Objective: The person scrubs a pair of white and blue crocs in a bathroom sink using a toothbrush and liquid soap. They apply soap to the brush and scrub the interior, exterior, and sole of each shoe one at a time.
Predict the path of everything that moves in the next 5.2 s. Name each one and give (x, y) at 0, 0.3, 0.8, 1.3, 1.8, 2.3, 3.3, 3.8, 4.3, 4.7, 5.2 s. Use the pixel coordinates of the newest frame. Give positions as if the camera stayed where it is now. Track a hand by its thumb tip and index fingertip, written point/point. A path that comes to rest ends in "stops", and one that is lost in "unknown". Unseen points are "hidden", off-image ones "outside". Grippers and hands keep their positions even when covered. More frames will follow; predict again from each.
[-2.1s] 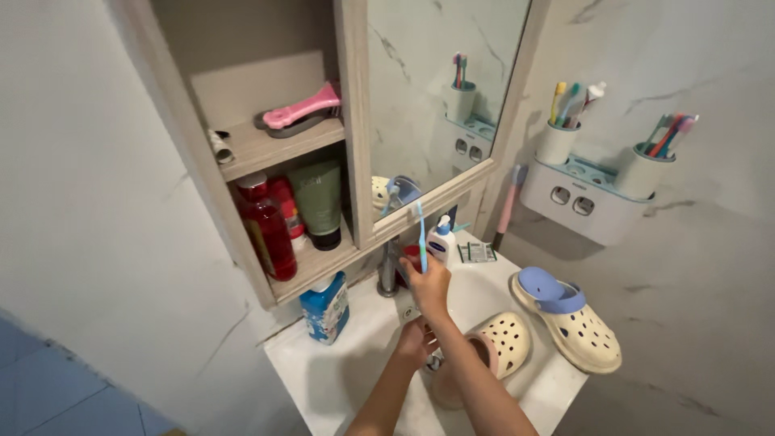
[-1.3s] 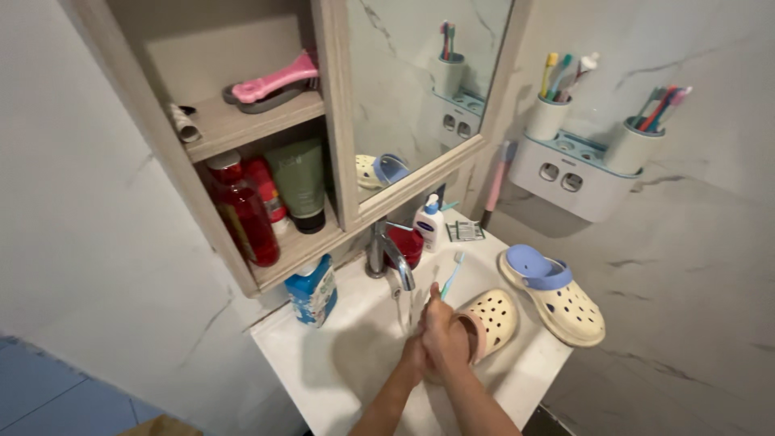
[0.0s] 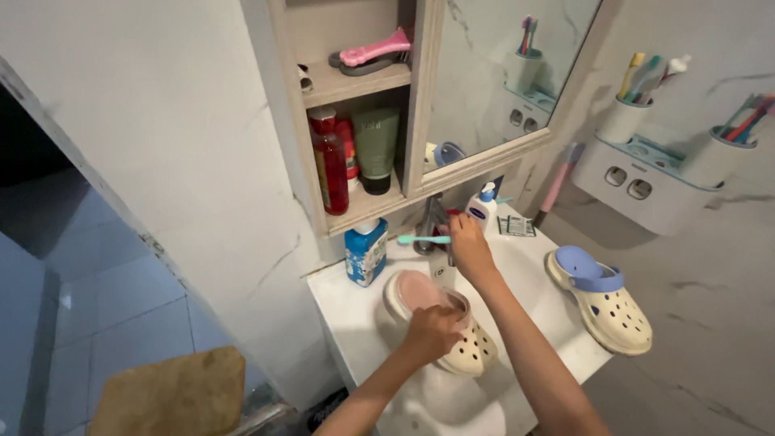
cream clog with pink strap: (446, 325) (438, 303) (439, 341) (419, 349) (419, 346) (422, 330) (415, 324) (442, 343) (483, 320) (523, 304) (535, 301)
light blue and green toothbrush: (429, 240) (441, 245) (399, 230) (378, 239) (402, 264) (400, 255) (402, 232) (455, 260) (569, 303) (589, 330) (571, 326)
blue hand soap pump bottle: (366, 253) (366, 253) (366, 253) (371, 255) (396, 244) (396, 239) (395, 249) stops
left hand: (461, 337)/(463, 314) (451, 325)/(462, 314) (443, 346)/(442, 320) (421, 364)/(416, 341) (416, 350)/(419, 326) (423, 331)/(427, 303) (419, 340)/(420, 327) (434, 354)/(443, 343) (447, 289)/(439, 266) (488, 290)/(515, 287) (515, 264)/(533, 275)
right hand: (440, 229)/(447, 225) (445, 249)/(434, 236) (402, 244)/(392, 223) (372, 259)/(369, 214) (398, 261)/(408, 213) (402, 255)/(405, 215) (396, 244)/(404, 209) (451, 279)/(450, 256) (550, 315)/(562, 335) (574, 339)/(582, 354) (584, 353)/(589, 340)

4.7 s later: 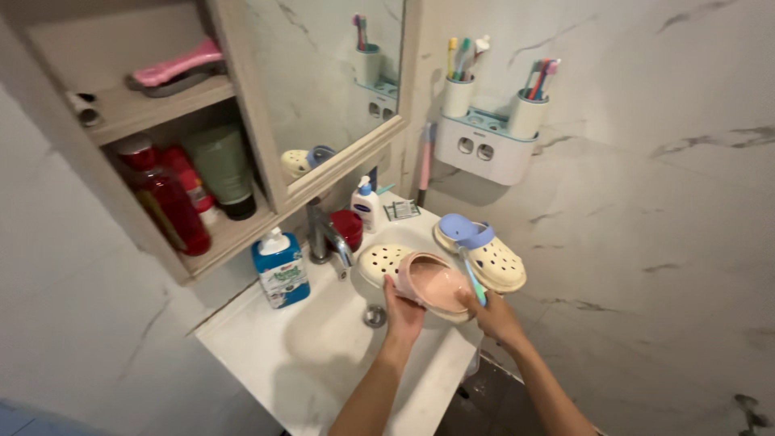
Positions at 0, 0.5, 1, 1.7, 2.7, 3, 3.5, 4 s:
cream clog with pink strap: (417, 280) (427, 274) (416, 254) (409, 245) (403, 248) (406, 261) (403, 274) (406, 271)
light blue and green toothbrush: (475, 282) (458, 286) (428, 270) (417, 263) (406, 270) (411, 274) (404, 300) (408, 298)
left hand: (384, 278)/(409, 266) (401, 246)/(420, 250) (392, 234)/(417, 236) (384, 234)/(409, 231) (380, 232)/(404, 230) (384, 236)/(407, 239) (372, 258)/(401, 258) (380, 250)/(401, 251)
right hand: (466, 295)/(476, 305) (474, 305)/(475, 292) (436, 284)/(442, 271) (424, 272)/(428, 264) (417, 278)/(429, 264) (421, 297)/(427, 282) (417, 309)/(420, 289) (425, 310)/(427, 298)

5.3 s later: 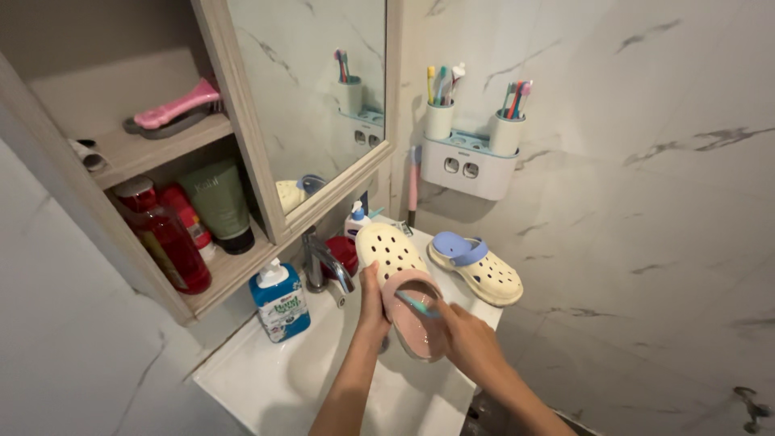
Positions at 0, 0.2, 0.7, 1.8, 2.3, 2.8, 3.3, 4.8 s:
cream clog with pink strap: (401, 286) (397, 281) (400, 289) (396, 292) (395, 294) (393, 294) (396, 295) (378, 277)
light blue and green toothbrush: (423, 309) (414, 323) (425, 341) (420, 319) (423, 348) (423, 336) (436, 320) (422, 351)
left hand: (371, 263)/(383, 258) (361, 261)/(384, 255) (370, 268)/(377, 266) (372, 269)/(374, 267) (372, 268)/(374, 265) (367, 272)/(371, 268) (366, 273)/(379, 269) (346, 264)/(354, 257)
right hand: (439, 323)/(429, 304) (438, 350)/(427, 324) (447, 362)/(434, 336) (438, 351)/(433, 337) (453, 374)/(439, 348) (454, 366)/(441, 342) (453, 348)/(444, 329) (454, 382)/(446, 360)

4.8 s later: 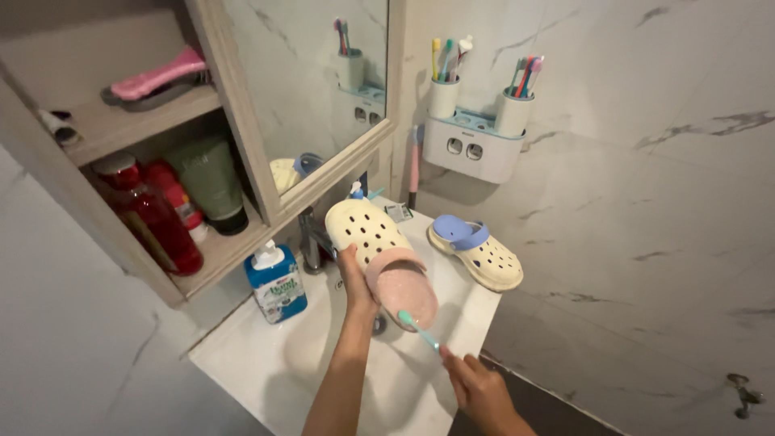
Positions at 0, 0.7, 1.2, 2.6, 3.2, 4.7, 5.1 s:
cream clog with pink strap: (381, 260) (386, 274) (385, 278) (381, 279) (383, 282) (413, 271) (415, 275)
light blue and green toothbrush: (425, 335) (432, 348) (452, 328) (438, 324) (422, 338) hidden (431, 315)
left hand: (349, 246)/(357, 239) (352, 257)/(371, 247) (350, 261)/(366, 251) (350, 271)/(351, 260) (349, 272)/(362, 259) (390, 271)/(384, 258) (395, 273)/(390, 261)
right hand: (456, 367)/(449, 346) (461, 379)/(454, 356) (471, 366)/(467, 346) (461, 364)/(455, 343) (453, 367)/(445, 354) (428, 313)/(432, 308) (421, 308)/(423, 299)

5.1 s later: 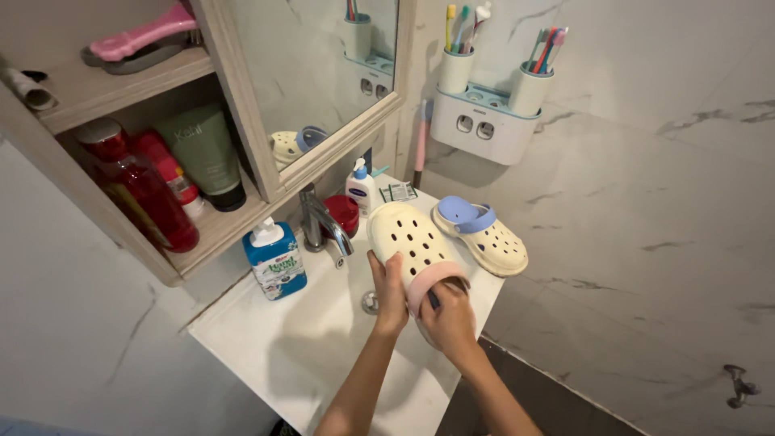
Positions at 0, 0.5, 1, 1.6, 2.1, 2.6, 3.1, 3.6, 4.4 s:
cream clog with pink strap: (418, 258) (411, 253) (413, 261) (412, 282) (415, 289) (403, 266) (383, 254) (374, 255) (385, 257)
light blue and green toothbrush: (434, 299) hidden hidden (439, 300) (431, 306) (424, 312) (427, 319) (453, 311) (422, 302)
left hand: (397, 255)/(392, 242) (387, 252)/(381, 240) (392, 243)/(386, 235) (373, 249)/(395, 244) (389, 264)/(407, 260) (368, 251)/(373, 245) (347, 252)/(344, 243) (340, 250)/(330, 239) (374, 257)/(349, 243)
right hand: (423, 292)/(426, 283) (433, 298)/(431, 279) (451, 293)/(451, 274) (463, 326)/(458, 314) (440, 312)/(442, 295) (443, 336)/(444, 328) (462, 347)/(449, 319) (466, 347)/(459, 318) (453, 322)/(448, 303)

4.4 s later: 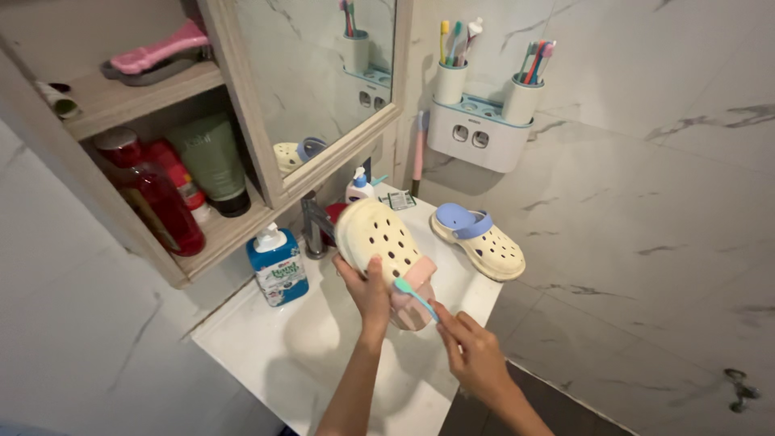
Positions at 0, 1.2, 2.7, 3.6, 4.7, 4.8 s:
cream clog with pink strap: (385, 259) (395, 261) (401, 265) (389, 270) (404, 283) (406, 281)
light blue and green toothbrush: (421, 302) (450, 282) (447, 317) (459, 306) (444, 295) (447, 281)
left hand: (375, 258)/(350, 245) (388, 249)/(358, 243) (391, 279)/(353, 253) (367, 285)/(354, 253) (367, 263)/(393, 257) (368, 256)/(394, 253)
right hand: (451, 321)/(446, 301) (462, 324)/(455, 296) (460, 334)/(458, 314) (468, 333)/(473, 316) (465, 309)/(459, 289) (465, 308)/(457, 287)

